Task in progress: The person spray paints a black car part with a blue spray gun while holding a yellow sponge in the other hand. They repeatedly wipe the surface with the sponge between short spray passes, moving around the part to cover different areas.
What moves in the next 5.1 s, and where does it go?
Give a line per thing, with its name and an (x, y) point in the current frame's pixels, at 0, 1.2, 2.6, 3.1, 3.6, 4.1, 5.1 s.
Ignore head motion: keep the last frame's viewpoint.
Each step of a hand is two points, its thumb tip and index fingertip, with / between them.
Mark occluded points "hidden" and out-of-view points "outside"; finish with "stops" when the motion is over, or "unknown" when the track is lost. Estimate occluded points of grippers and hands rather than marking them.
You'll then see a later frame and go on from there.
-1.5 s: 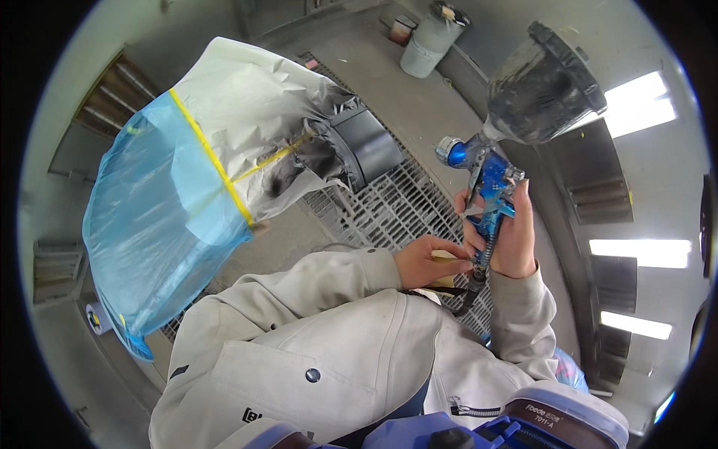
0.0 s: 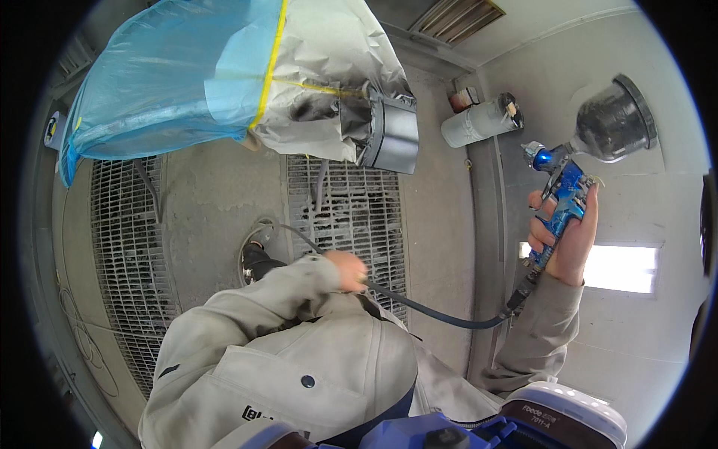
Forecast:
blue spray gun with paint cup: (570, 166) (550, 178) (513, 234) (503, 259) (504, 259) (497, 259) (490, 247)
pale yellow wiping sponge cloth: hidden (269, 288) (268, 290) (266, 290) (264, 291) (259, 292) (239, 279)
dark rubber air hose: (409, 304) (374, 294) (371, 298) (365, 298) (361, 298) (353, 297) (351, 280)
left hand: (360, 291)/(353, 282) (285, 295)/(277, 286) (281, 298)/(273, 290) (282, 299)/(272, 290) (279, 300)/(270, 291) (275, 301)/(264, 293) (253, 286)/(245, 277)
right hand: (593, 185)/(556, 207) (570, 195)/(528, 205) (544, 260)/(487, 268) (527, 282)/(470, 285) (523, 289)/(474, 281) (509, 287)/(466, 280) (504, 271)/(462, 266)

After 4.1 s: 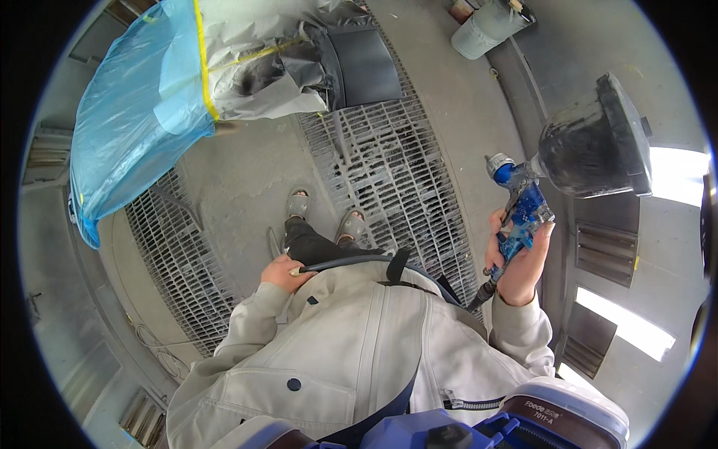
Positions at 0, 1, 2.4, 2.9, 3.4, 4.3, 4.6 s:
blue spray gun with paint cup: (533, 182) (524, 165) (498, 24) (476, 31) (484, 41) outside outside
pale yellow wiping sponge cloth: (295, 271) (270, 264) (405, 276) (443, 301) (447, 302) (445, 239) (447, 213)
dark rubber air hose: (376, 258) (369, 240) (481, 155) (486, 157) (496, 162) (481, 112) (469, 90)
left hand: (313, 275)/(302, 269) (285, 267)/(276, 261) (419, 262)/(403, 270) (452, 283)/(438, 297) (455, 289)/(440, 296) (454, 225)/(442, 235) (456, 199)/(444, 210)
right hand: (554, 220)/(499, 216) (549, 194)/(494, 196) (516, 28)/(493, 43) (490, 34)/(480, 53) (494, 38)/(488, 54) outside/(440, 6) outside/(427, 3)

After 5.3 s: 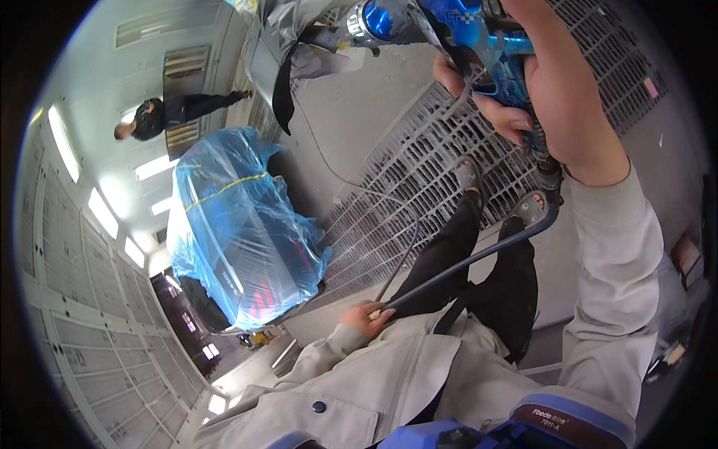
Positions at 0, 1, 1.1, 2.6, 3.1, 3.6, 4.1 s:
blue spray gun with paint cup: (460, 25) (451, 89) (444, 81) (382, 245) (320, 269) (287, 192) (257, 156)
pale yellow wiping sponge cloth: (375, 313) (383, 325) (382, 325) (324, 290) (334, 245) (314, 198) (304, 130)
dark rubber air hose: (466, 263) (473, 302) (469, 299) (359, 296) (390, 306) (368, 247) (294, 155)
left hand: (391, 314)/(383, 308) (397, 325)/(390, 319) (396, 324)/(389, 319) (333, 290)/(332, 289) (338, 250)/(341, 242) (317, 205)/(321, 196) (306, 138)/(307, 134)
right hand: outside/(456, 7) (572, 74)/(497, 169) (564, 75)/(489, 168) (421, 289)/(375, 258) (347, 331)/(331, 273) (289, 246)/(302, 189) (246, 211)/(269, 168)

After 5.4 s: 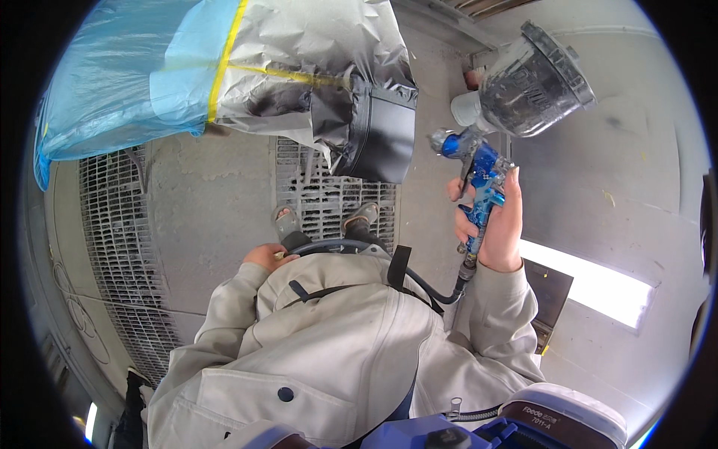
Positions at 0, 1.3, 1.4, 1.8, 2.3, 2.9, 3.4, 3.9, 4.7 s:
blue spray gun with paint cup: (482, 146) (457, 200) (456, 203) (471, 200) (502, 182) (512, 153) (481, 113) (467, 96) (446, 86)
pale yellow wiping sponge cloth: (279, 255) (283, 266) (283, 266) (287, 262) (324, 249) (373, 235) (377, 211) (388, 214) (389, 214)
dark rubber air hose: (353, 244) (343, 257) (344, 257) (356, 253) (458, 244) (496, 208) (484, 175) (474, 163) (456, 173)
left hand: (295, 260)/(282, 254) (293, 273)/(289, 266) (295, 272)/(290, 266) (298, 268)/(295, 262) (326, 252)/(326, 245) (361, 228)/(340, 196) (364, 201)/(337, 172) (374, 207)/(340, 188) (375, 210)/(342, 195)
right hand: (517, 168)/(459, 172) (483, 221)/(438, 227) (486, 221)/(441, 229) (503, 214)/(455, 219) (528, 189)/(485, 197) (540, 161)/(496, 174) (514, 114)/(472, 136) (497, 82)/(467, 119) (475, 78)/(417, 104)

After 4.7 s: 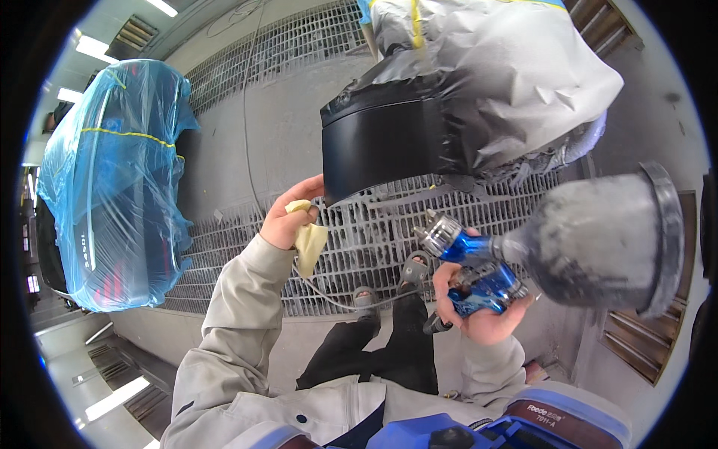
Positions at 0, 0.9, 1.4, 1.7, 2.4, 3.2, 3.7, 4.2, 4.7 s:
blue spray gun with paint cup: (503, 256) (500, 236) (496, 255) (500, 248) (481, 265) (499, 291) (511, 281) (490, 260) (528, 262)
pale yellow wiping sponge cloth: (309, 241) (391, 224) (412, 257) (411, 258) (396, 269) (391, 261) (381, 258) (375, 260) (371, 259)
dark rubber air hose: (365, 309) (415, 284) (433, 274) (430, 282) (417, 291) (406, 309) (406, 304) (409, 305) (416, 305)
left hand: (310, 218)/(325, 178) (406, 237)/(415, 227) (434, 260)/(439, 254) (433, 257)/(439, 251) (415, 273)/(424, 262) (417, 261)/(416, 254) (407, 256)/(404, 249) (400, 255)/(397, 250) (395, 254)/(391, 250)
right hand: (537, 292)/(461, 231) (514, 268)/(475, 197) (510, 296)/(476, 230) (514, 284)/(460, 260) (491, 309)/(445, 253) (503, 339)/(476, 265) (503, 322)/(498, 250) (489, 300)/(455, 240) (524, 296)/(502, 241)

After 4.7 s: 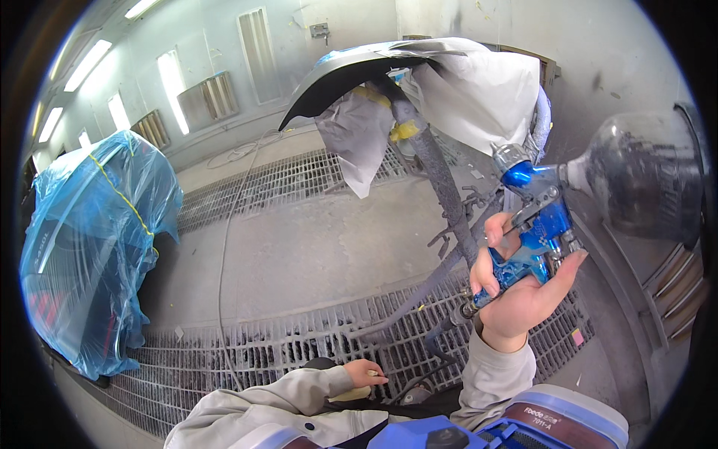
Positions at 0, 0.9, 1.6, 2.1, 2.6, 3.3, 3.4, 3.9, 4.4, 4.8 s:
blue spray gun with paint cup: (558, 193) (540, 137) (490, 209) (501, 201) (500, 180) (494, 175) (495, 174) (501, 179) (504, 183) (521, 188)
pale yellow wiping sponge cloth: (353, 392) (363, 375) (390, 344) (361, 356) (276, 417) hidden hidden hidden (269, 419) (273, 415)
dark rubber air hose: (426, 374) (418, 375) (420, 352) (434, 323) (452, 314) (449, 300) (449, 299) (452, 298) (460, 297) (463, 300)
left hand: (386, 382)/(380, 380) (392, 363)/(391, 360) (417, 328)/(422, 314) (374, 336)/(375, 331) (311, 409)/(297, 415) (303, 412)/(289, 417) (302, 413)/(289, 418) (303, 417)/(290, 422) (309, 413)/(294, 420) (313, 412)/(297, 419)
right hand: (586, 250)/(514, 199) (598, 187)/(494, 161) (540, 252)/(437, 228) (551, 245)/(459, 253) (542, 223)/(472, 233) (535, 214)/(460, 223) (535, 213)/(458, 221) (539, 216)/(455, 224) (541, 209)/(462, 233) (550, 223)/(487, 217)

